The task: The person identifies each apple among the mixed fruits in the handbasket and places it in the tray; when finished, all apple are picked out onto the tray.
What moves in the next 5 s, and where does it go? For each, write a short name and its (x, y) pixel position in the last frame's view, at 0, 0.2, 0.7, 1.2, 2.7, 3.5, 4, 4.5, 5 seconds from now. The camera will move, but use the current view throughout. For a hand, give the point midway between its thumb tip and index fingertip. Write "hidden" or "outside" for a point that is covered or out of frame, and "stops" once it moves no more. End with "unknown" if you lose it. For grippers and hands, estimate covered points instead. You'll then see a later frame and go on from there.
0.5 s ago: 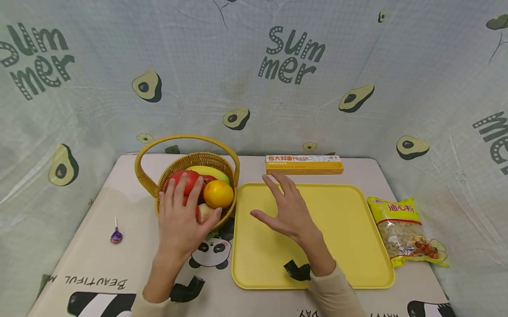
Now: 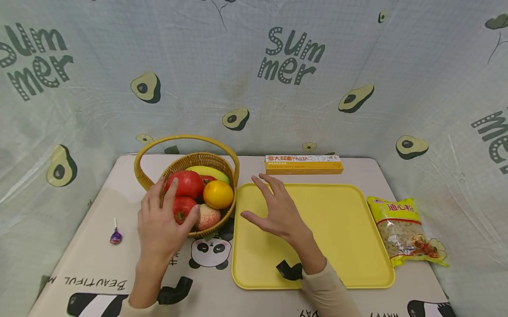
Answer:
left hand: (183, 193) (171, 194) (151, 197) (147, 202) (156, 210) stops
right hand: (244, 196) (239, 198) (226, 204) (215, 208) (181, 220) (177, 217) (177, 216) (178, 219) (182, 221)

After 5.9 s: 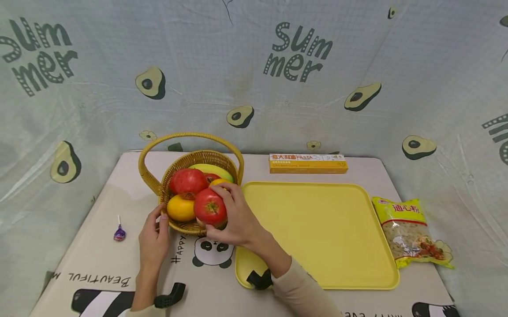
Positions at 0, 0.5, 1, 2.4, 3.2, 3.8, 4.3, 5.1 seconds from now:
red apple: (211, 207) (226, 200) (242, 194) (255, 190) stops
right hand: (205, 207) (220, 201) (236, 194) (251, 189) (250, 189) (251, 189) (251, 185) (249, 181)

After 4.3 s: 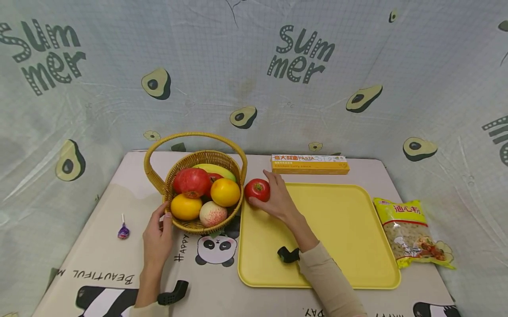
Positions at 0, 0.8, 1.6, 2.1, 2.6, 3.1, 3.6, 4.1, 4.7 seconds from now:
right hand: (253, 185) (252, 180) (240, 181) (224, 180) (210, 177) (202, 176) (195, 176) stops

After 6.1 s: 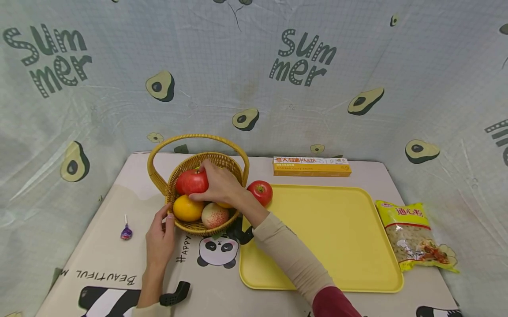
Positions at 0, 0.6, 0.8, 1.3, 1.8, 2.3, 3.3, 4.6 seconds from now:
red apple: (194, 183) (200, 180) (206, 181) (223, 189) (246, 192) (272, 190) (291, 195) (290, 195)
right hand: (192, 183) (197, 180) (201, 180) (217, 188) (238, 192) (265, 190) (286, 194) (284, 193)

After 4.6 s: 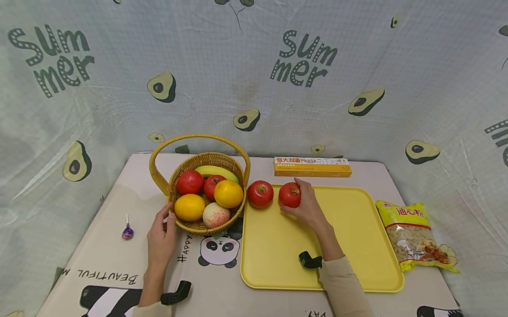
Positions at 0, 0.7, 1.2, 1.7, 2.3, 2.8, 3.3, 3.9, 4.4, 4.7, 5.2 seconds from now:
yellow lemon: (229, 194) (229, 194) (229, 194) (229, 194) (229, 194) (229, 194) (226, 193) (220, 187) (212, 176) (212, 168) (215, 164)
right hand: (284, 193) (283, 183) (272, 180) (254, 182) (231, 188) (223, 194) (220, 195) (215, 188) (207, 176) (207, 168) (209, 164)

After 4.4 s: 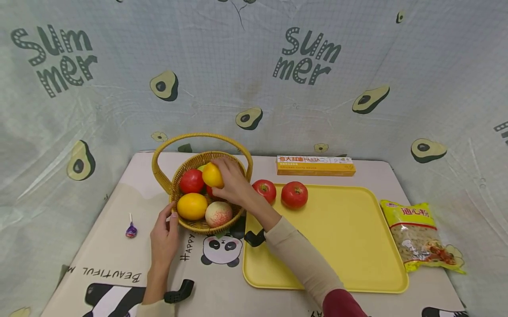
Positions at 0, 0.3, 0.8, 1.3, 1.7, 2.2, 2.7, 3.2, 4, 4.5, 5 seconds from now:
yellow lemon: (214, 175) (214, 167) (217, 163) stops
red apple: (214, 190) (214, 190) (214, 190) (214, 190) (214, 190) (214, 190) (217, 188) (218, 189) (217, 185) (220, 191) (242, 193)
right hand: (209, 175) (210, 167) (211, 163) (213, 167) (213, 170) (214, 180) (213, 185) (212, 186) (214, 183) (216, 189) (237, 191)

